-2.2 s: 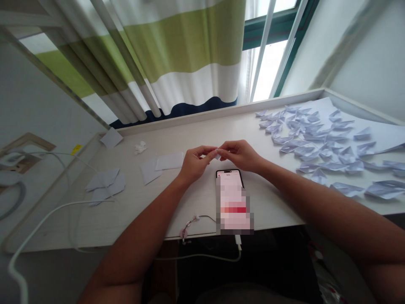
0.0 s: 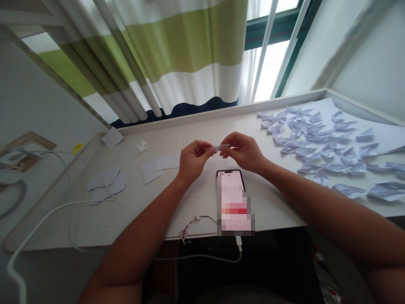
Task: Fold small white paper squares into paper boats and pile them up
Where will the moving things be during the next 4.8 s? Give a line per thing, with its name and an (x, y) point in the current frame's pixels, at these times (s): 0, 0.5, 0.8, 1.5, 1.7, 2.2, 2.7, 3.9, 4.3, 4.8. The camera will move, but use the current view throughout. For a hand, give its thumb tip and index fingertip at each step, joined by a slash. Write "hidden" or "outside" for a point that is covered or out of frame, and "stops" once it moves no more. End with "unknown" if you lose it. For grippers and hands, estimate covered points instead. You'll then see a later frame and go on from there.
small white paper boat: (220, 149) (221, 150) (222, 150) (279, 125) (297, 127) (304, 110) hidden hidden hidden hidden
small white paper square: (170, 161) (170, 161) (170, 161) (170, 161) (170, 161) (170, 161) (170, 161) (159, 161) (169, 142) (224, 139)
left hand: (219, 149)/(211, 147) (222, 153)/(218, 156) (223, 153)/(217, 159) (282, 126)/(272, 133) (299, 127)/(292, 132) (297, 115)/(299, 117) (273, 107)/(272, 116) (151, 174)/(154, 166) (162, 151)/(150, 141) (221, 139)/(214, 141)
right hand: (217, 149)/(223, 147) (216, 152)/(218, 145) (216, 152)/(218, 145) (275, 125)/(269, 123) (297, 132)/(295, 125) (302, 117)/(301, 117) (300, 103)/(301, 112) (165, 159)/(166, 159) (173, 136)/(171, 138) (226, 141)/(232, 141)

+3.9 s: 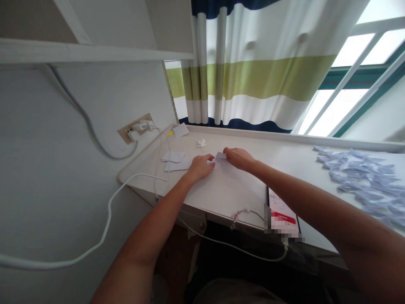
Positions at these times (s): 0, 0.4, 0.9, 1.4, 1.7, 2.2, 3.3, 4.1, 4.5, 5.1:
small white paper square: (220, 157) (237, 145) (285, 158) (283, 171) (283, 173) (286, 166) (284, 164) (284, 165) (284, 169) (281, 172)
left hand: (213, 164)/(215, 159) (230, 150)/(221, 140) (285, 156)/(275, 156) (283, 166)/(281, 164) (290, 166)/(281, 163) (290, 162)/(280, 166) (291, 161)/(281, 166) (287, 162)/(283, 161) (285, 167)/(284, 163) (288, 169)/(280, 167)
right hand: (227, 157)/(224, 157) (244, 142)/(240, 143) (289, 159)/(293, 161) (290, 163)/(292, 165) (286, 168)/(283, 169) (295, 162)/(290, 164) (295, 161)/(287, 171) (294, 163)/(288, 162) (290, 165)/(284, 162) (287, 166)/(283, 173)

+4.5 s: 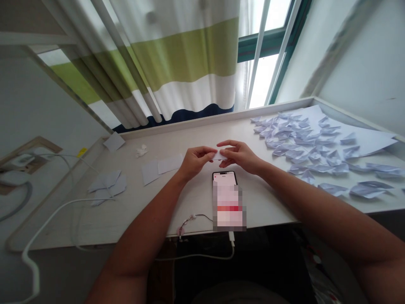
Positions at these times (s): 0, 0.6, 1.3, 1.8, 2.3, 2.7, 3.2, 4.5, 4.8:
right hand: (218, 152)/(218, 149) (216, 154)/(221, 160) (218, 154)/(221, 161) (216, 156)/(221, 161) (219, 153)/(221, 157) (218, 152)/(220, 155) (218, 156)/(216, 152) (216, 158)/(213, 152) (217, 153)/(217, 153)

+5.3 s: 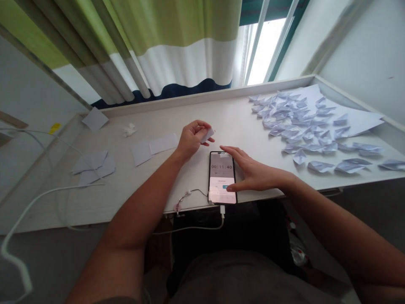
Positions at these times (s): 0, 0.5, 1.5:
right hand: (227, 190)/(217, 146) (229, 179)/(228, 143) (231, 180)/(226, 161)

